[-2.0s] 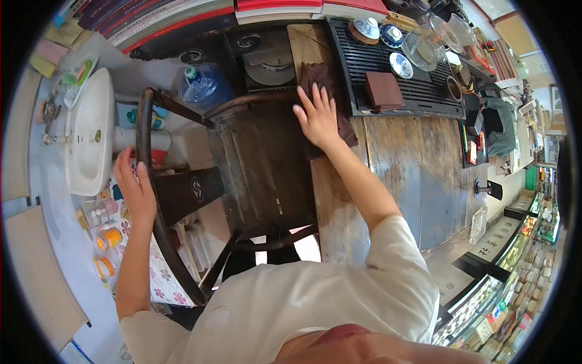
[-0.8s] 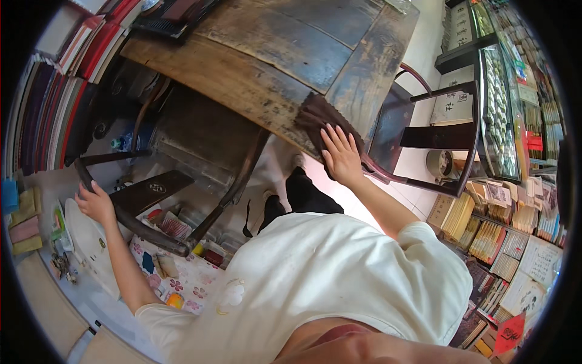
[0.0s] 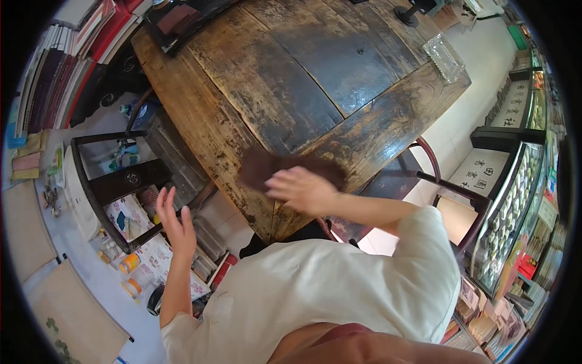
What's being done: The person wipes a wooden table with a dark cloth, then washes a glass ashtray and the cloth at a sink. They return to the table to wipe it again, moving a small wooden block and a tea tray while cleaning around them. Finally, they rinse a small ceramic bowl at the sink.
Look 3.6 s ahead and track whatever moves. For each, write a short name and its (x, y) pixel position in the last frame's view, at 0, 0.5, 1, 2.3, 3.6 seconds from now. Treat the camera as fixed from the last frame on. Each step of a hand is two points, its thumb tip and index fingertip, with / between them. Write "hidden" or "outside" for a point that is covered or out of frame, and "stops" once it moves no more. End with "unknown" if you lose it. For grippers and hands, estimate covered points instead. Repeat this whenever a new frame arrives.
dark brown cloth: (289, 170) (398, 59) (235, 113) (334, 47) (255, 200)
left hand: (185, 207)/(174, 190) (236, 175)/(229, 157) (250, 164)/(234, 144) (256, 158)/(246, 137) (258, 190)/(244, 179)
right hand: (287, 205)/(273, 190) (393, 62)/(394, 50) (225, 135)/(212, 127) (324, 58)/(322, 48) (383, 318)/(385, 314)

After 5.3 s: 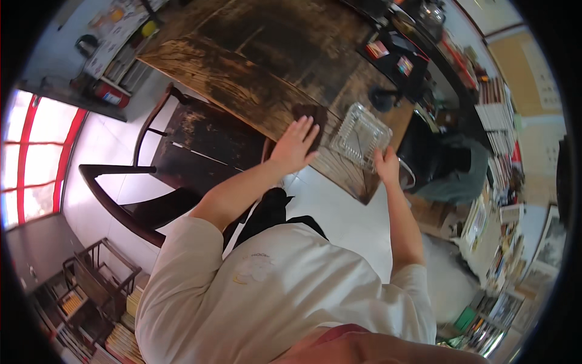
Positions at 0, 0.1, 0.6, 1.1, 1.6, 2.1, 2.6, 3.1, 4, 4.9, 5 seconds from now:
dark brown cloth: (309, 124) (305, 123) (297, 127) (318, 74) (358, 146) (373, 146) (375, 129) (381, 117) (361, 139) (332, 69) (343, 69)
square glass ashtray: (361, 137) (349, 119) (250, 49) (253, 46) stops
black phone stand: (387, 98) (387, 98) (387, 98) (387, 98) (387, 98) (377, 106) (374, 102) (366, 104) (347, 83) (360, 19) (362, 20)
left hand: (316, 153)/(316, 126) (315, 153)/(316, 126) (310, 143)/(309, 122) (331, 58)/(331, 47) (365, 149)/(361, 127) (376, 112)/(364, 106) (370, 110)/(357, 104) (356, 110)/(360, 99) (333, 88)/(338, 80) (358, 39)/(352, 42) (361, 39)/(356, 41)
right hand: (376, 147)/(382, 145) (366, 134)/(373, 131) (267, 56)/(280, 55) (362, 158)/(358, 154) (381, 168)/(383, 158) (385, 139)/(389, 134) (374, 118)/(376, 102) (389, 109)/(390, 96) (353, 157)/(353, 138) (326, 59)/(326, 49) (341, 58)/(341, 51)

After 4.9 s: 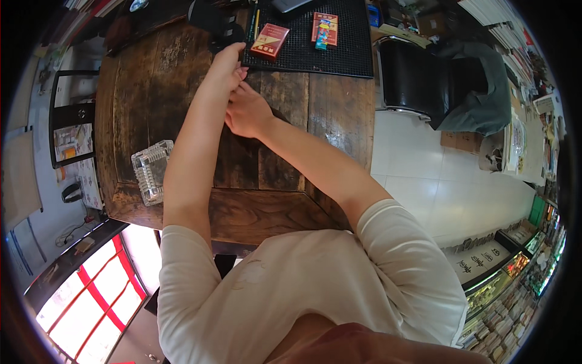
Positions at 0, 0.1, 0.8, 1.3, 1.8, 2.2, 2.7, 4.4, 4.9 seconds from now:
dark brown cloth: (240, 118) (252, 105) (329, 195) (295, 167) (345, 152) (356, 165) (267, 180) (39, 101) (42, 90)
square glass ashtray: (154, 171) (154, 171) (164, 161) (195, 257) (223, 350) (223, 343) (189, 335) (45, 136) (58, 100)
black phone stand: (218, 26) (219, 26) (221, 53) (221, 53) (221, 53) hidden hidden hidden hidden
left hand: (244, 44)/(244, 48) (247, 41)/(247, 43) (150, 159)/(143, 161) (179, 267)/(186, 260) outside/(224, 361) (223, 359)/(223, 355) (186, 346)/(187, 343) (52, 142)/(53, 139) (62, 105)/(64, 104)
right hand: (224, 114)/(217, 101) (239, 97)/(234, 84) (335, 213)/(321, 199) (265, 188)/(248, 185) (356, 155)/(349, 141) (351, 162)/(354, 147) (237, 165)/(240, 152) (32, 97)/(36, 91) (40, 92)/(40, 91)

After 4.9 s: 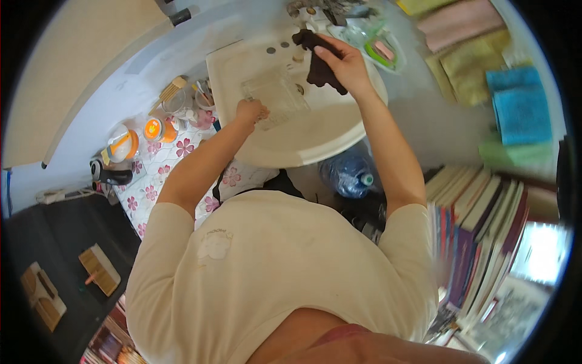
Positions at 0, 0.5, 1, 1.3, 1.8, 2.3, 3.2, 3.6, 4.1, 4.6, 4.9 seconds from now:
dark brown cloth: (322, 62) (321, 47) (305, 89) (308, 98) (310, 100) (302, 99) (301, 93) (297, 94) (299, 91) (298, 89) (300, 94)
square glass ashtray: (275, 96) (299, 92) (306, 107) (302, 104) (298, 104) (301, 110) (295, 106) (294, 105) (292, 98) (294, 101) (291, 93)
left hand: (260, 103)/(262, 105) (285, 93)/(285, 94) (295, 100)/(289, 98) (290, 99)/(283, 97) (286, 102)/(280, 99) (288, 104)/(282, 102) (293, 89)/(287, 94) (292, 101)/(284, 94) (291, 100)/(278, 91) (291, 98)/(286, 95) (289, 90)/(282, 88)
right hand: (318, 52)/(318, 39) (329, 43)/(322, 39) (303, 87)/(293, 72) (303, 85)/(291, 71) (305, 88)/(299, 72) (296, 89)/(288, 76) (300, 86)/(295, 73) (298, 89)/(289, 76) (301, 82)/(297, 67) (301, 89)/(295, 74) (303, 98)/(305, 76)

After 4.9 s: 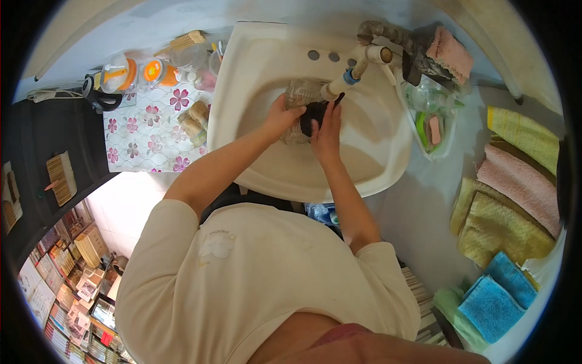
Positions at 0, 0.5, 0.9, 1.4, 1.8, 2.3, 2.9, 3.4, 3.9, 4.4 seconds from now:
dark brown cloth: (316, 116) (310, 106) (326, 129) (304, 124) (310, 122) (350, 129) (391, 92) (359, 116) (300, 152) (289, 162)
square glass ashtray: (305, 111) (304, 111) (303, 114) (308, 124) (314, 124) (323, 110) (323, 120) (297, 108) (272, 91) (257, 75)
white faucet lever: (387, 67) (387, 67) (387, 67) (387, 67) (387, 67) (387, 67) (387, 69) (372, 63) (372, 63) hidden
left hand: (304, 108)/(300, 98) (309, 102)/(302, 96) (296, 109)/(290, 96) (293, 119)/(291, 101) (297, 115)/(294, 108) (310, 101)/(302, 100) (305, 114)/(306, 107) (259, 113)/(272, 91) (249, 89)/(251, 86) (236, 81)/(244, 86)
right hand: (316, 122)/(332, 101) (310, 114)/(314, 97) (331, 127)/(334, 113) (320, 121)/(307, 112) (333, 110)/(311, 100) (353, 116)/(343, 114) (373, 92)/(390, 75) (348, 125)/(366, 103) (321, 136)/(323, 124) (275, 130)/(290, 111)

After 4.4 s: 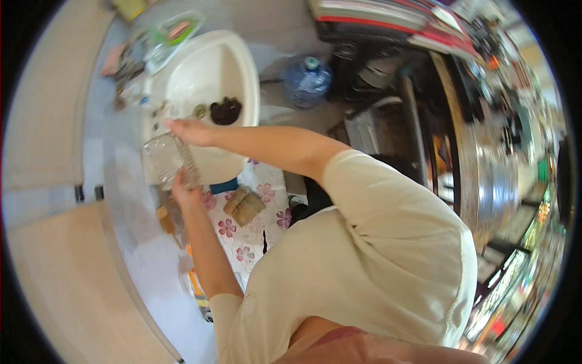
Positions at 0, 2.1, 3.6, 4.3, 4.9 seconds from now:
square glass ashtray: (170, 161) hidden (497, 145) hidden hidden
left hand: (177, 174)/(181, 169) (170, 266)/(157, 263) (212, 320)/(197, 320) (215, 245)/(202, 237) (151, 101)/(145, 96)

